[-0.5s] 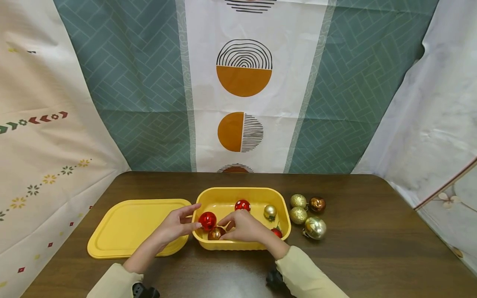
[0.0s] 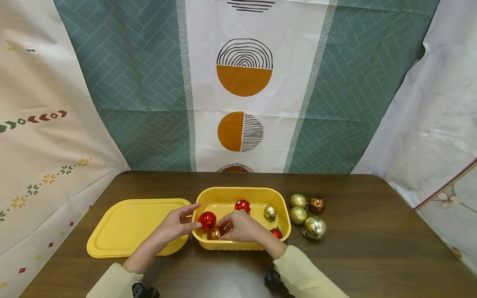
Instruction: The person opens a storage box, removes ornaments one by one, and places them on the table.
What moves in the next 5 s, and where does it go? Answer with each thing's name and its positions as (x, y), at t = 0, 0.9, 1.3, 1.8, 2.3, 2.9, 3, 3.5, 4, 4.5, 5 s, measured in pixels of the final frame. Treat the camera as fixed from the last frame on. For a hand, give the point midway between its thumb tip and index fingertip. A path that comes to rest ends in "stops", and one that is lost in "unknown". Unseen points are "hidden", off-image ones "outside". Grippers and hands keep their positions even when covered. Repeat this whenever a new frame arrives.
shiny bronze ball ornament: (215, 234) (246, 218) (282, 205) (321, 204) (333, 213) (331, 217) (331, 217) (331, 217) (333, 218) stops
right hand: (215, 236) (248, 219) (284, 206) (324, 203) (336, 212) (332, 217) (333, 217) (334, 217) (336, 215) (318, 204) (281, 198)

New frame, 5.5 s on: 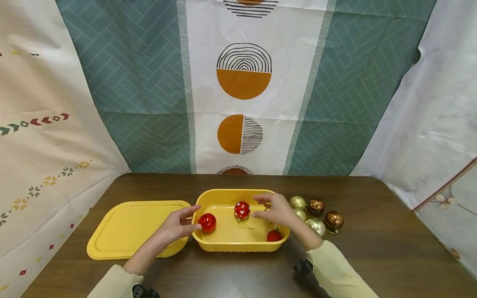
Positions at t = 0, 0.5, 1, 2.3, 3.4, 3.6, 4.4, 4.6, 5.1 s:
red ornament with white polka dots: (242, 209) (242, 209) (241, 210) (272, 196) (339, 198) (338, 200) (333, 202) (332, 202) (325, 202)
right hand: (250, 207) (239, 211) (239, 211) (273, 198) (340, 198) (339, 200) (333, 202) stops

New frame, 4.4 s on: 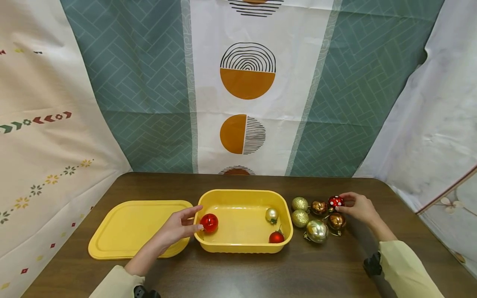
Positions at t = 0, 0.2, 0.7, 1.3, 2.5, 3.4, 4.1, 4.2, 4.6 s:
right hand: (336, 204) (336, 204) (336, 204) (325, 198) (269, 230) (273, 238) (272, 240) (272, 240) (269, 237)

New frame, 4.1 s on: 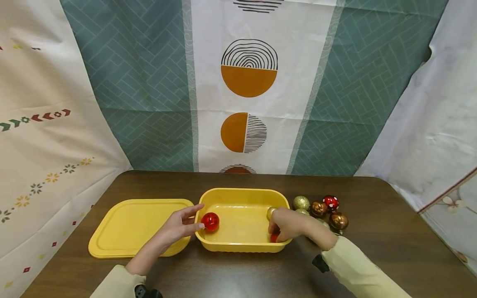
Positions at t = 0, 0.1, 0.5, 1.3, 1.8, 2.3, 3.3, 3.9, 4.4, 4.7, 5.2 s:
small matte red ball ornament: (275, 237) (275, 236) (274, 235) (303, 216) (334, 224) (345, 236) (341, 240) stops
right hand: (273, 240) (273, 240) (270, 236) (303, 217) (335, 224) (343, 236) (338, 241) (336, 242) (334, 242) (335, 240) (310, 229)

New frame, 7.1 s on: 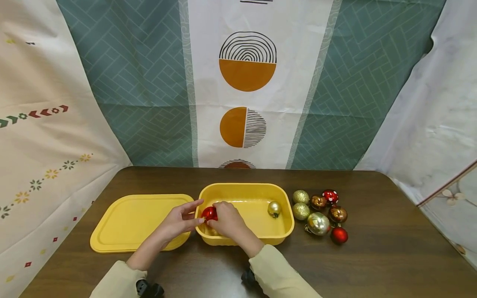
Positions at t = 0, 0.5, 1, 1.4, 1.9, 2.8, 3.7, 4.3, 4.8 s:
shiny red ball ornament: (210, 215) (213, 215) (230, 213) (264, 206) (317, 193) (354, 200) (348, 207) (349, 207) (355, 214)
right hand: (208, 218) (210, 216) (229, 212) (264, 206) (321, 193) (357, 200) (351, 207) (352, 207) (354, 201)

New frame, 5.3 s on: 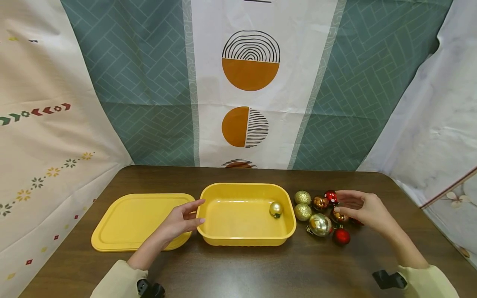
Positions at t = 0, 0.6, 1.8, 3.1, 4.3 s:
small shiny gold ball ornament: (276, 209) (276, 209) (275, 209) hidden (305, 203)
right hand: (334, 202) (297, 208) (271, 209) (275, 210) (302, 204)

